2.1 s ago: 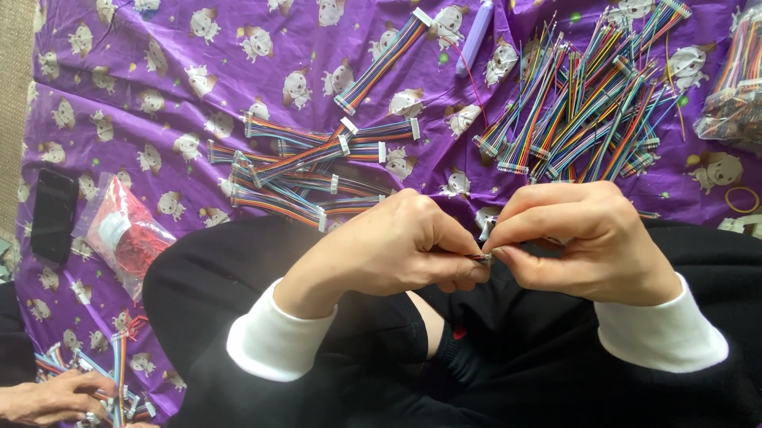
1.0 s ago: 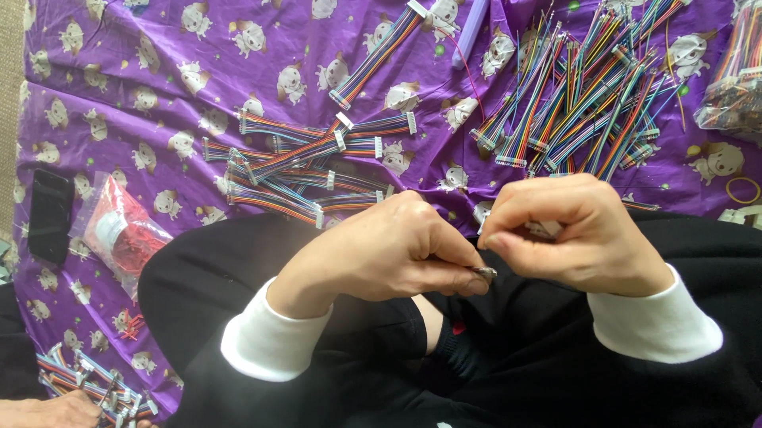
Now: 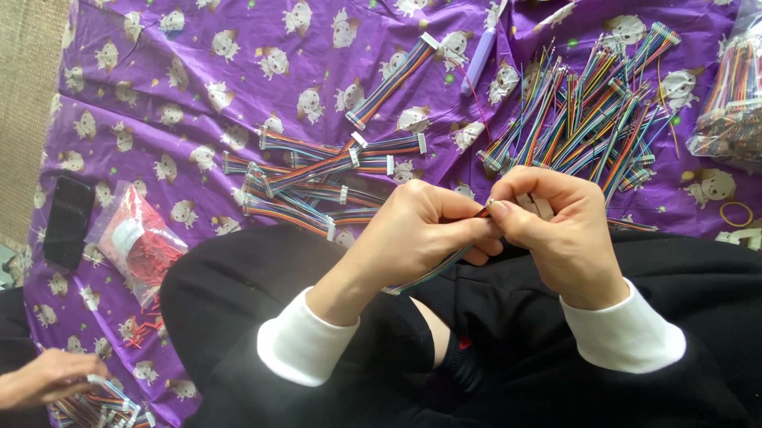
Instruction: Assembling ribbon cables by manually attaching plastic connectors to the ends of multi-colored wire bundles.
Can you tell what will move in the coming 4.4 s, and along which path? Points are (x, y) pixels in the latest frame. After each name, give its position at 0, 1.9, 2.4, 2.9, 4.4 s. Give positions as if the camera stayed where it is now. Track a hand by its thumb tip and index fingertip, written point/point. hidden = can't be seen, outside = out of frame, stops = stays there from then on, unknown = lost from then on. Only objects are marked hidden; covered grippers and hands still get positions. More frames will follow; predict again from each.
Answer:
multi-colored ribbon cable: (443, 265) hidden hidden hidden (459, 230)
left hand: (490, 227)/(500, 235) (481, 213)/(475, 201) unknown

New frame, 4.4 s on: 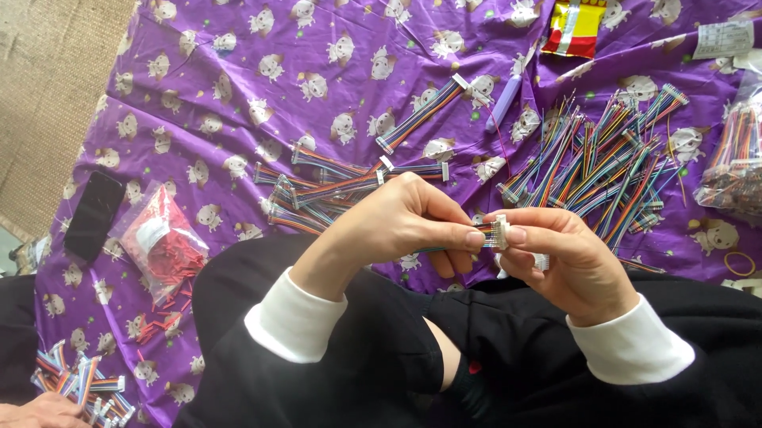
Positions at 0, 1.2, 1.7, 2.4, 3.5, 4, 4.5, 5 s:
multi-colored ribbon cable: (481, 229) (475, 228) (475, 227) (479, 230) (470, 226) (471, 232) (494, 215) (483, 215)
white plastic connector: (501, 231) (494, 233) (494, 230) (491, 232) (488, 227) (483, 238) (507, 213) (513, 213)
left hand: (476, 241)/(476, 249) (474, 242)/(467, 251) (474, 240)/(468, 248) (476, 236)/(475, 240) (470, 236)/(460, 250) (470, 241)/(466, 248) (480, 234)/(489, 221) (481, 226)/(504, 222)
right hand: (515, 235)/(490, 220) (507, 236)/(489, 222) (504, 235)/(489, 222) (501, 240)/(490, 228) (494, 235)/(486, 223) (490, 245)/(481, 231) (520, 211)/(509, 203) (526, 210)/(513, 215)

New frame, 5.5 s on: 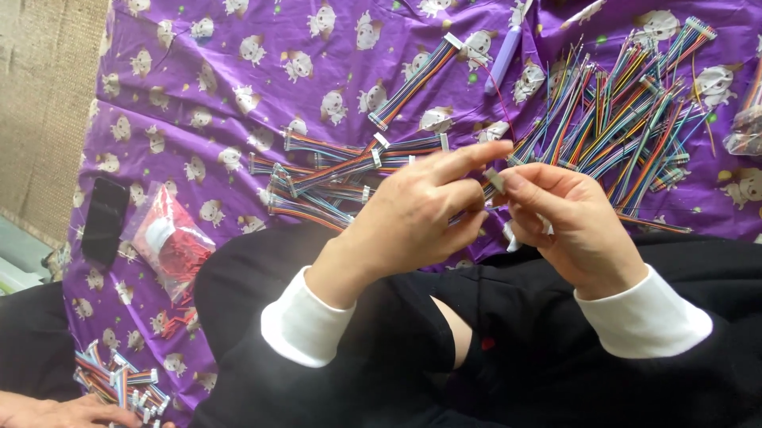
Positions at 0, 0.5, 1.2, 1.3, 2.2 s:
multi-colored ribbon cable: (481, 193) (494, 186) (494, 182) (494, 182) hidden
left hand: (479, 209)/(467, 207) (489, 202)/(487, 192) (490, 193)/(492, 179) (488, 193)/(486, 186) (424, 125)/(322, 19)
right hand: (518, 179)/(503, 182) (518, 180)/(506, 182) (517, 178)/(505, 183) (513, 176)/(502, 188) (516, 182)/(496, 167)

